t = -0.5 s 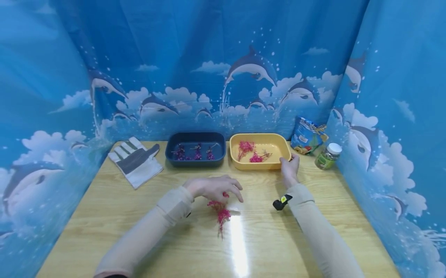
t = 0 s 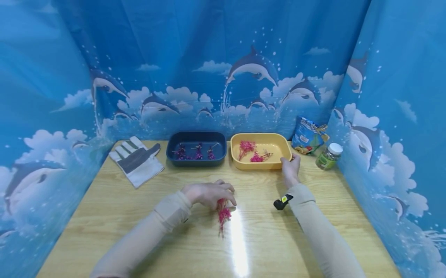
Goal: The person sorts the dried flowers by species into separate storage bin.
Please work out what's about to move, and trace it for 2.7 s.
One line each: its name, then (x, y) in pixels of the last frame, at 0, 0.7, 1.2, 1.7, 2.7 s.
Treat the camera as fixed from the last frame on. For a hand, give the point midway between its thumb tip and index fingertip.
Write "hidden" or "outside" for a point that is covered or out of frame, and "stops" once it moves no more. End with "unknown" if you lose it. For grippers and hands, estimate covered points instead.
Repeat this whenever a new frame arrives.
pink dried flower sprig: (223, 210) (225, 210) (235, 192) (242, 161) (257, 146)
left hand: (222, 206) (224, 207) (232, 189) (239, 163) (249, 148)

